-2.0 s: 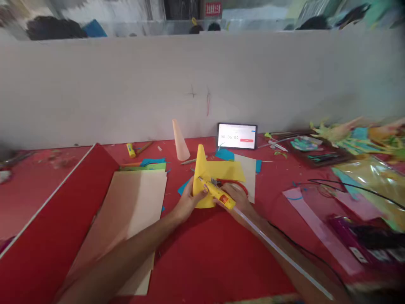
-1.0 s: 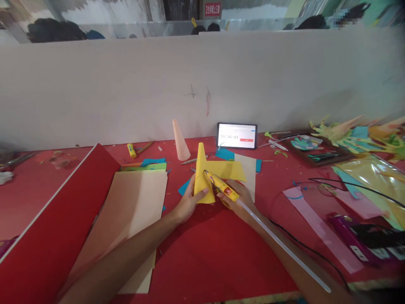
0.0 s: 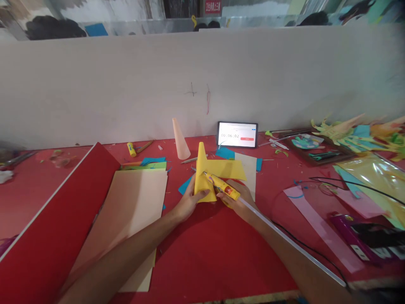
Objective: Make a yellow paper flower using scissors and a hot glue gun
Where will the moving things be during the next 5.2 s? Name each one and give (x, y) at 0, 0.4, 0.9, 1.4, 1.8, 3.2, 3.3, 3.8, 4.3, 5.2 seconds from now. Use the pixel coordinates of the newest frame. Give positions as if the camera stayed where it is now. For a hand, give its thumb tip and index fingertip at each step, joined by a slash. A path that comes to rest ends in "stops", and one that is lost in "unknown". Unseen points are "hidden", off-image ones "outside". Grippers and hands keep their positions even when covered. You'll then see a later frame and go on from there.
yellow paper cone: (202, 177) (203, 177) (200, 175) (214, 185) (223, 197) (204, 177) stops
yellow hot glue gun: (224, 187) (222, 192) (227, 185) (254, 173) (266, 168) hidden (233, 178) (223, 188) (221, 190) (224, 192)
left hand: (210, 189)/(206, 171) (210, 189)/(206, 171) (207, 185)/(203, 169) (214, 196)/(218, 182) (219, 211)/(227, 195) (204, 187)/(204, 182) (203, 186)/(203, 182) (204, 188)/(204, 182) (203, 188)/(205, 180) (204, 186)/(205, 186)
right hand: (216, 192)/(221, 193) (215, 196)/(226, 197) (220, 187)/(221, 186) (237, 174)/(238, 175) (245, 170)/(248, 170) unknown

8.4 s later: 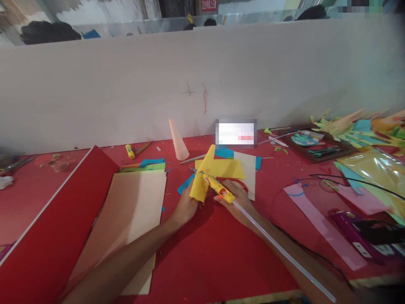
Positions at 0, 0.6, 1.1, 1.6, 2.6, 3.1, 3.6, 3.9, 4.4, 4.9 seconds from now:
left hand: (205, 190)/(205, 191) (202, 191)/(202, 181) (200, 192)/(202, 180) (199, 190)/(201, 177) (201, 189)/(202, 179) (200, 193)/(203, 181) (200, 194)/(202, 178) (202, 191)/(199, 173) stops

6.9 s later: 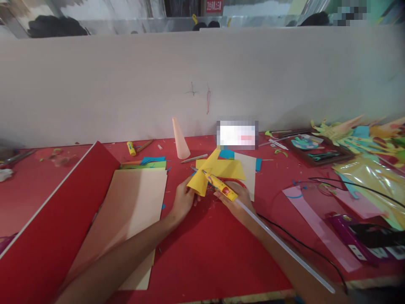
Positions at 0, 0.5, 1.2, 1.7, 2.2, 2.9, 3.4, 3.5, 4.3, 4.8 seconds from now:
yellow hot glue gun: (222, 187) (222, 188) (221, 188) (221, 188) (219, 190) (218, 192) (216, 195) (215, 195) (225, 190) (242, 172)
left hand: (199, 187)/(201, 185) (201, 186)/(204, 184) (201, 183)/(202, 184) (203, 184)/(203, 184) (199, 186)/(203, 175) (195, 189)/(201, 173) (193, 189)/(198, 171) (192, 190)/(198, 171) (193, 185)/(195, 174) (195, 183)/(193, 176)
right hand: (215, 190)/(218, 192) (214, 191)/(219, 193) (214, 191)/(220, 194) (214, 190)/(219, 192) (213, 193)/(218, 193) (209, 195)/(220, 197) (208, 197)/(219, 198) (208, 197)/(219, 199) (217, 192)/(220, 189) (247, 178)/(243, 170)

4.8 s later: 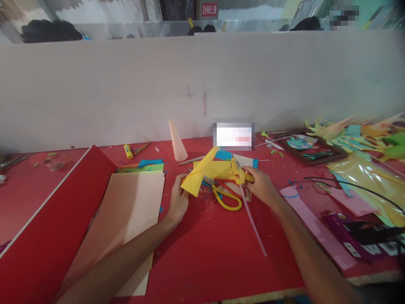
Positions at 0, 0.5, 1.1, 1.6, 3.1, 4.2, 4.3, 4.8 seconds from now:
yellow paper cone: (198, 174) (198, 173) (203, 171) (212, 170) (217, 180) (217, 172) stops
left hand: (193, 185)/(191, 178) (195, 185)/(195, 173) (198, 185)/(198, 171) (208, 197)/(208, 175) (188, 173)/(184, 177) stops
right hand: (244, 179)/(241, 171) (257, 181)/(245, 171) (205, 205)/(212, 195) (219, 191)/(215, 194) (245, 181)/(233, 174) (236, 176)/(241, 187) stops

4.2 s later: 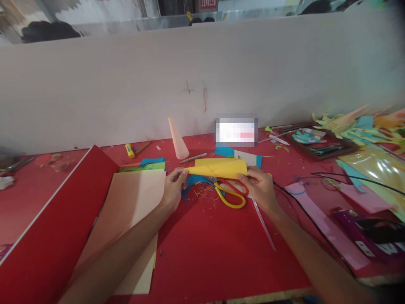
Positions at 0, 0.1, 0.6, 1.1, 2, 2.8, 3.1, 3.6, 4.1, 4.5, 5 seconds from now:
yellow paper cone: (219, 169) (220, 171) (218, 170) (215, 168) (213, 174) (214, 176) (219, 183) (219, 178) (212, 185) stops
left hand: (188, 170)/(188, 175) (190, 171)/(189, 174) (190, 171)/(188, 174) (184, 168)/(182, 174) (185, 169)/(184, 175) (188, 171)/(187, 171) (191, 173)/(189, 173) (194, 174)/(197, 168) (195, 175)/(194, 173) (196, 175)/(194, 175) (198, 177)/(195, 173)

